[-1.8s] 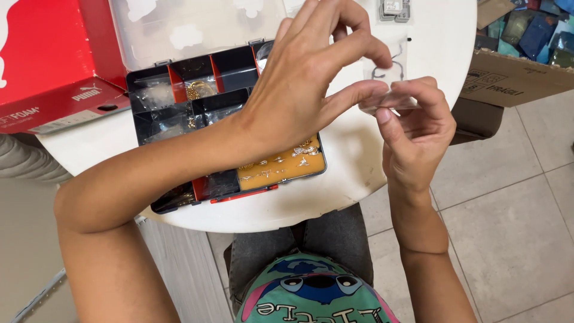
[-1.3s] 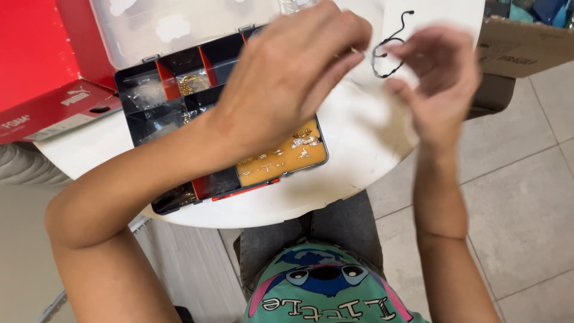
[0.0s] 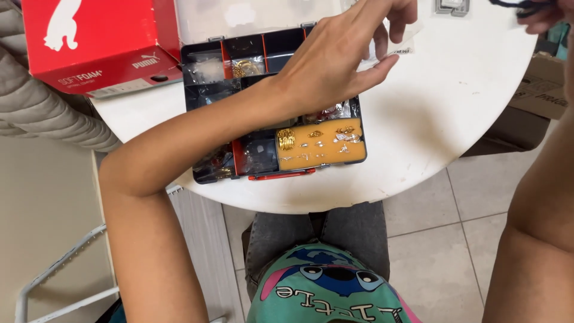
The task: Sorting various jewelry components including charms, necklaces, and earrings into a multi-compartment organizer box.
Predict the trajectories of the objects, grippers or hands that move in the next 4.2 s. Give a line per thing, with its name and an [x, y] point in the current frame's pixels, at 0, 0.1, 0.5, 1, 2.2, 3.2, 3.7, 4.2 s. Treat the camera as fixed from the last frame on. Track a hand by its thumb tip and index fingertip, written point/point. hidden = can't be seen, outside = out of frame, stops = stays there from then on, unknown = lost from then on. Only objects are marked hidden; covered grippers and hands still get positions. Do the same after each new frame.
black cord bracelet: [520, 5] [478, 14] [385, 20] [377, 41] hidden [445, 71] [467, 38] [435, 43]
small clear plastic bag: [395, 45] [397, 44] [381, 46] [383, 43] [395, 44] [480, 38] [485, 28] [451, 36]
left hand: [391, 54]/[405, 25] [394, 52]/[408, 21] [395, 51]/[392, 17] [389, 39]/[390, 20] [390, 42]/[391, 25] [473, 44]/outside [454, 50]/outside [452, 53]/[501, 6]
right hand: outside [537, 13]/outside outside/[425, 3] [399, 49]/[391, 25] [421, 67]/[390, 38] [481, 50]/[407, 49] [481, 41]/[515, 5] [438, 58]/[449, 37]

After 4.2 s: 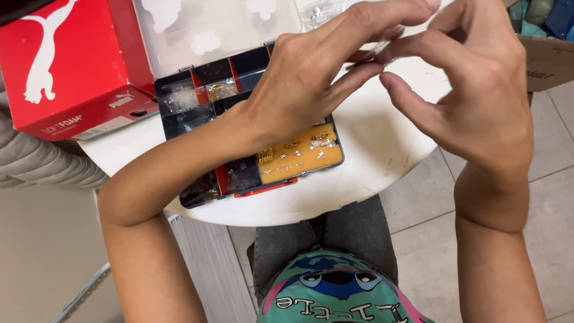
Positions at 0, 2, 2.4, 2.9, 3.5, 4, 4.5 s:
black cord bracelet: [370, 57] [377, 76] stops
small clear plastic bag: [384, 47] [376, 71] [378, 76] stops
red string bracelet with blue bead: [292, 123] [292, 123] [292, 123] [292, 123] outside [240, 8] [242, 7]
clear plastic bag with label: [293, 118] [293, 118] [293, 118] [293, 118] [294, 1] [255, 8] [252, 6]
left hand: [392, 61]/[419, 16] outside/[169, 288] [211, 280]/[194, 278] [248, 201]/[234, 199] outside outside outside
right hand: [386, 64]/[391, 44] [382, 63]/[389, 56] [375, 76]/[378, 68] [318, 122]/[317, 96] [313, 15]/[316, 2] [285, 13]/[280, 8] [287, 9]/[284, 2]

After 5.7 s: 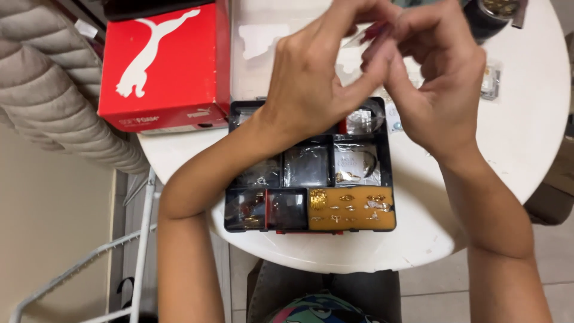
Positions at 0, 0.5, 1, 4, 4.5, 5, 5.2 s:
red string bracelet with blue bead: [377, 38] [449, 106] [436, 136] [506, 105] [399, 92] [389, 94] [382, 98]
clear plastic bag with label: [370, 40] [446, 109] [435, 139] [406, 133] stops
left hand: [385, 39]/[383, 16] [454, 97]/[466, 89] [448, 137]/[454, 129] [473, 98]/[492, 121] [377, 91]/[380, 77] [369, 102]/[364, 84] [367, 105]/[365, 88]
right hand: [389, 36]/[401, 32] [501, 109]/[514, 122] [434, 155]/[446, 146] unknown

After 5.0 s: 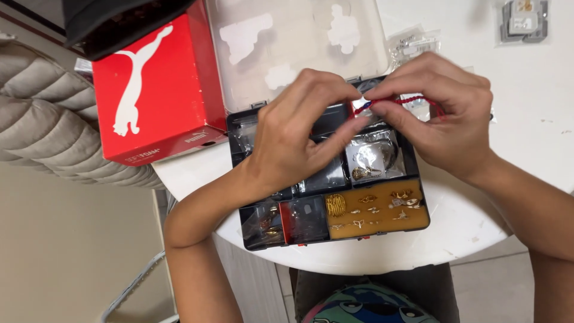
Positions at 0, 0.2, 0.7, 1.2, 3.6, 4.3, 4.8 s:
red string bracelet with blue bead: [386, 102] [380, 108] [390, 109] [387, 111] [262, 16] [332, 124] [352, 83]
left hand: [365, 113]/[355, 94] [364, 116]/[357, 99] [360, 104]/[356, 100] [360, 109]/[358, 106] [249, 15]/[249, 16] [296, 54]/[303, 51] [328, 110]/[343, 82]

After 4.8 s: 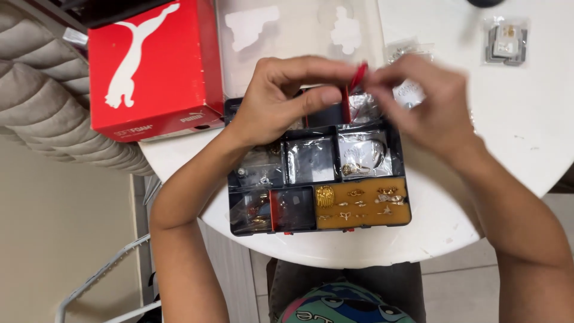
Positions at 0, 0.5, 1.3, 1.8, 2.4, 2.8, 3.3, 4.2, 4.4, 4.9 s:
red string bracelet with blue bead: [359, 76] [394, 100] [478, 120] [509, 127] [481, 159] [435, 156] [422, 162] [458, 165] [483, 129] [431, 133]
clear plastic bag with label: [410, 128] [410, 128] [410, 128] [411, 119] [413, 107] [416, 91] [417, 124] [421, 211] [422, 156] hidden
left hand: [337, 96]/[354, 71] [382, 113]/[390, 104] unknown
right hand: [368, 87]/[371, 80] [398, 88]/[403, 82] unknown

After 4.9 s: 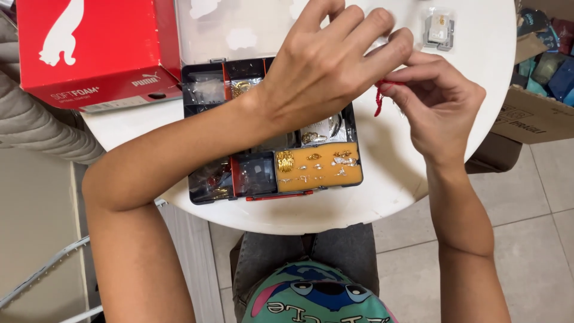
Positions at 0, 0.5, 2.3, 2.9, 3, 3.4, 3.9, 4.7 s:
red string bracelet with blue bead: [381, 92] [391, 12] hidden [395, 34] [395, 35] [407, 35] [397, 45] [392, 50]
clear plastic bag with label: hidden hidden hidden [375, 36] [376, 29] [386, 30] [370, 52] [379, 52]
left hand: [391, 29]/[397, 35] [389, 31]/[373, 35] [380, 50]/[374, 36] [379, 37]/[387, 28] [381, 29]/[383, 28] [405, 42]/[394, 45] [392, 80]/[377, 67] [395, 32]/[394, 26]
right hand: [380, 85]/[393, 76] outside unknown

